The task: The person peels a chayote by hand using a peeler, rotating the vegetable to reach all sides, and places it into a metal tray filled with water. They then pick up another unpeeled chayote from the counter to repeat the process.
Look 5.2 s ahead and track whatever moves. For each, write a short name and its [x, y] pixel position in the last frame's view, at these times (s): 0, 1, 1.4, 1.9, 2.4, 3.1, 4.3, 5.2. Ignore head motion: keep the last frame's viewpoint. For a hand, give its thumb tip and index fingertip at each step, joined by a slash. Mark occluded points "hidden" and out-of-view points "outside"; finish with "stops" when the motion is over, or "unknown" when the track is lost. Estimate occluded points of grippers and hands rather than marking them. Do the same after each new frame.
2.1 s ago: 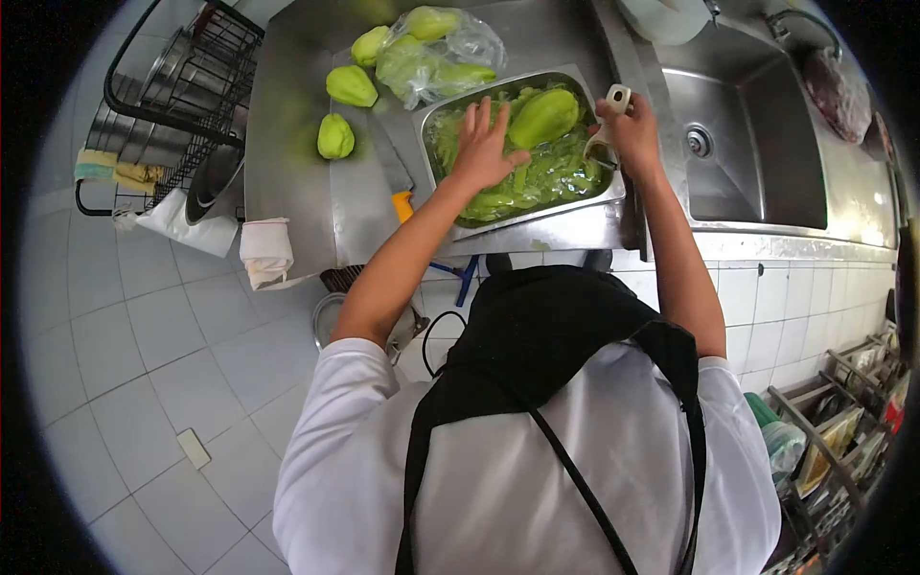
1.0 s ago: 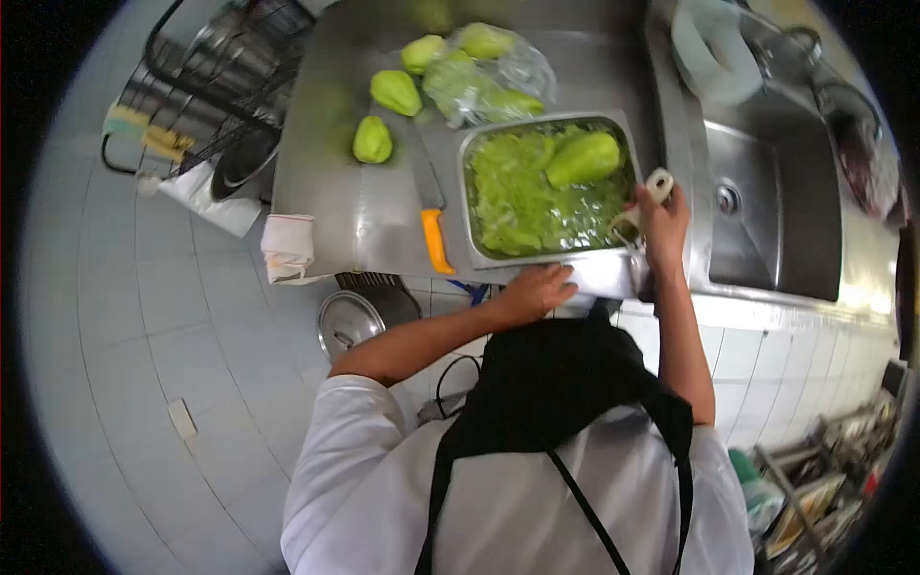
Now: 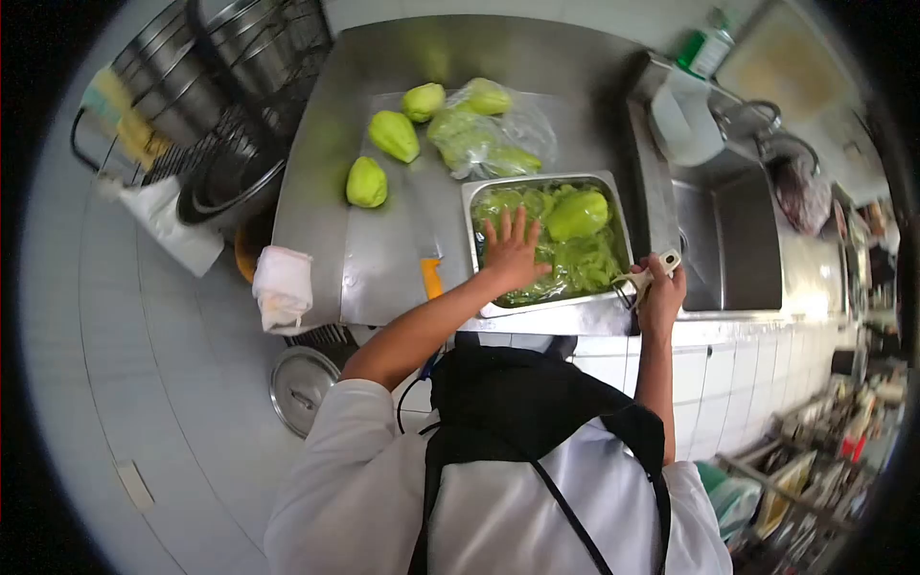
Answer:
green chayote: [578, 216] [590, 200] [572, 214] [571, 218] [564, 231] [562, 244] [553, 247] [549, 262]
white vegetable peeler: [645, 276] [667, 273] [644, 242] [607, 253] [622, 232] [603, 221] [596, 220] [590, 198]
left hand: [545, 264]/[535, 222] [599, 222]/[590, 177] [554, 192]/[574, 195] [545, 187]/[588, 198] [543, 198]/[574, 203] [551, 213]/[571, 214] [542, 212]/[570, 215] [535, 236]/[558, 241]
right hand: [654, 256]/[659, 257] [675, 254]/[677, 252] [654, 219]/[649, 218] [610, 225]/[603, 224] [641, 205]/[632, 206] [612, 195]/[610, 192] [607, 190]/[604, 193] [590, 178]/[596, 180]

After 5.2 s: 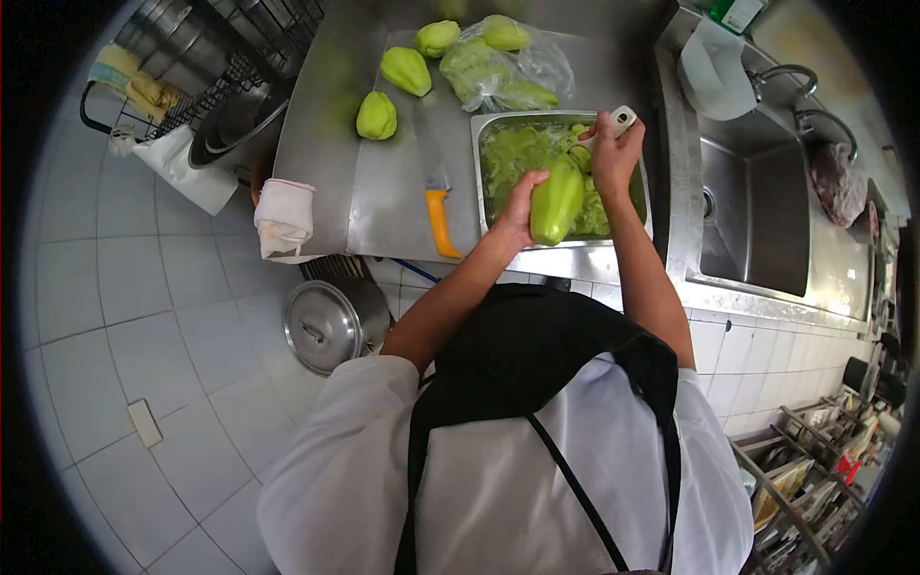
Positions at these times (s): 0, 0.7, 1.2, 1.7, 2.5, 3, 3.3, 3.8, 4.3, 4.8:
green chayote: [556, 200] [555, 188] [551, 192] [537, 176] [513, 178] [528, 175] [534, 168] [540, 166] [536, 187] [541, 189]
white vegetable peeler: [602, 135] [595, 132] [589, 134] [607, 127] [590, 140] [611, 145] [594, 147] [566, 155] [610, 146] [604, 147]
left hand: [540, 171]/[566, 178] [551, 164]/[560, 154] [551, 172]/[551, 154] [525, 155]/[543, 147] [492, 149]/[519, 154] [504, 145]/[533, 149] [509, 137]/[539, 140] [514, 135]/[546, 134] [513, 154]/[551, 160] [512, 155]/[558, 160]
right hand: [602, 114]/[610, 117] [603, 99]/[608, 103] [592, 103]/[596, 106] [605, 108]/[612, 107] [582, 137]/[582, 130] [615, 120]/[618, 121] [604, 111]/[608, 112] [572, 117]/[573, 118] [615, 120]/[611, 123] [619, 123]/[612, 124]

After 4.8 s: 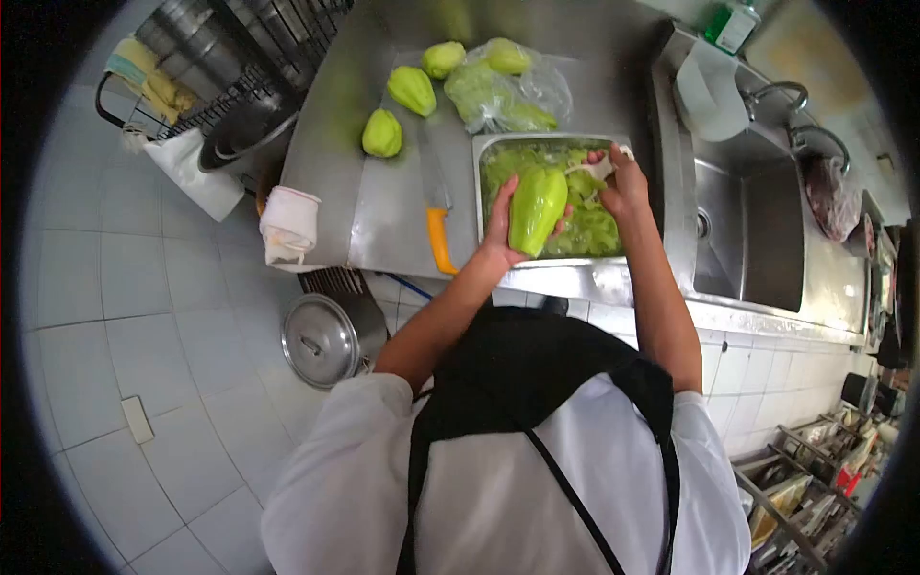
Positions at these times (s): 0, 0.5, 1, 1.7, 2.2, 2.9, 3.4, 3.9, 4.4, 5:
green chayote: [538, 208] [528, 206] [525, 209] [526, 211] [523, 205] [526, 208] [537, 182] [542, 191] [540, 207] [526, 209]
white vegetable peeler: [599, 168] [584, 176] [570, 189] [584, 188] [581, 190] [613, 181] [575, 178] [572, 186] [572, 167] [553, 151]
left hand: [510, 175]/[554, 180] [499, 174]/[547, 176] [497, 172]/[548, 174] [494, 179]/[545, 184] [493, 173]/[539, 179] [529, 171]/[534, 173] [514, 146]/[551, 155] [522, 154]/[553, 161] [524, 168]/[556, 173] [506, 175]/[537, 181]
right hand: [614, 145]/[607, 146] [601, 151]/[591, 153] [577, 167]/[560, 170] [595, 169]/[577, 170] [589, 169]/[578, 169] [608, 172]/[622, 163] [581, 154]/[581, 149] [574, 167]/[579, 156] [569, 150]/[579, 141] [554, 133]/[558, 135]

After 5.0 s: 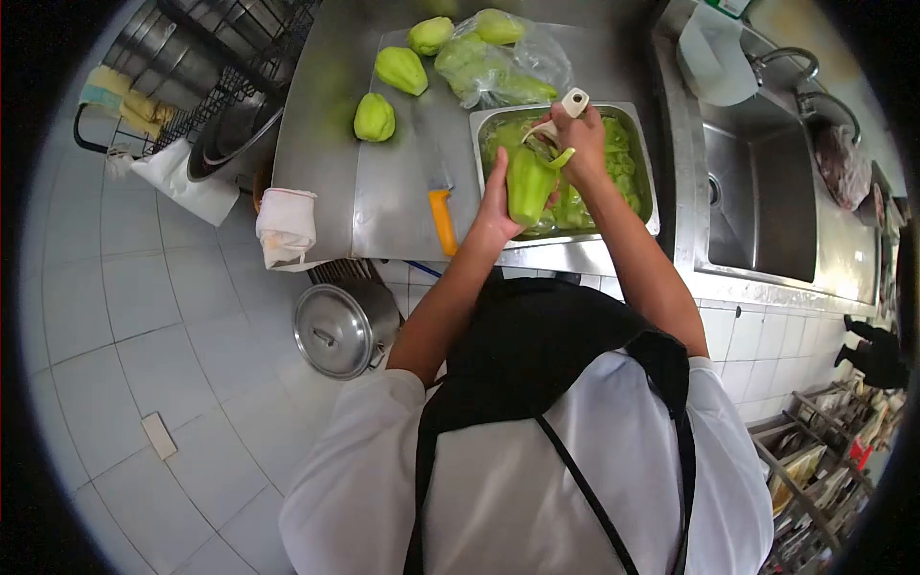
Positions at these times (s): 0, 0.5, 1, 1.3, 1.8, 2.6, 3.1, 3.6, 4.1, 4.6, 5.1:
green chayote: [530, 185] [547, 193] [536, 199] [539, 188] [535, 184] [534, 188] [530, 171] [536, 167] [549, 197] [536, 185] [547, 182]
white vegetable peeler: [555, 124] [569, 124] [553, 137] [588, 122] [584, 122] [583, 128] [585, 128] [559, 143] [585, 116] [580, 147] [571, 151]
left hand: [506, 151]/[540, 155] [554, 177]/[559, 158] [545, 197]/[543, 170] [548, 189]/[541, 154] [537, 170]/[542, 151] [542, 192]/[542, 155] [506, 135]/[533, 140] [508, 133]/[542, 136] [527, 159]/[555, 169] [517, 147]/[548, 149] [524, 143]/[552, 145]
right hand: [554, 104]/[559, 106] [568, 106]/[573, 102] [553, 119]/[568, 113] [572, 120]/[590, 108] [584, 103]/[588, 103] [572, 126]/[585, 122] [587, 105]/[589, 106] [557, 121]/[559, 116] [575, 115]/[585, 109] [582, 124]/[586, 123] [567, 132]/[574, 122]

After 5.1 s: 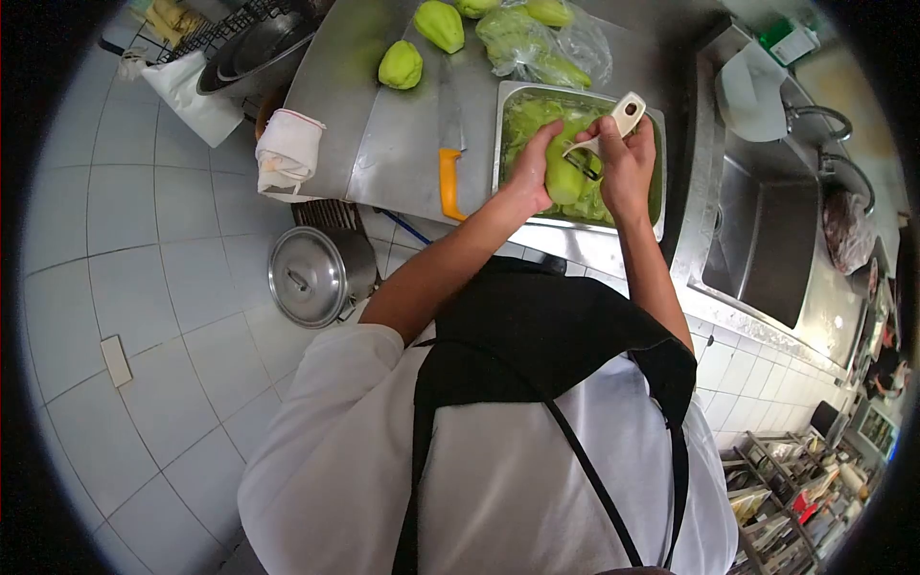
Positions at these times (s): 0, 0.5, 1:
green chayote: [568, 164] [548, 172] [551, 166]
white vegetable peeler: [604, 138] [617, 138] [626, 142]
left hand: [555, 120]/[581, 130] [536, 132]/[557, 145] [538, 127]/[564, 143]
right hand: [605, 118]/[612, 112] [605, 130]/[610, 128] [645, 129]/[633, 127]

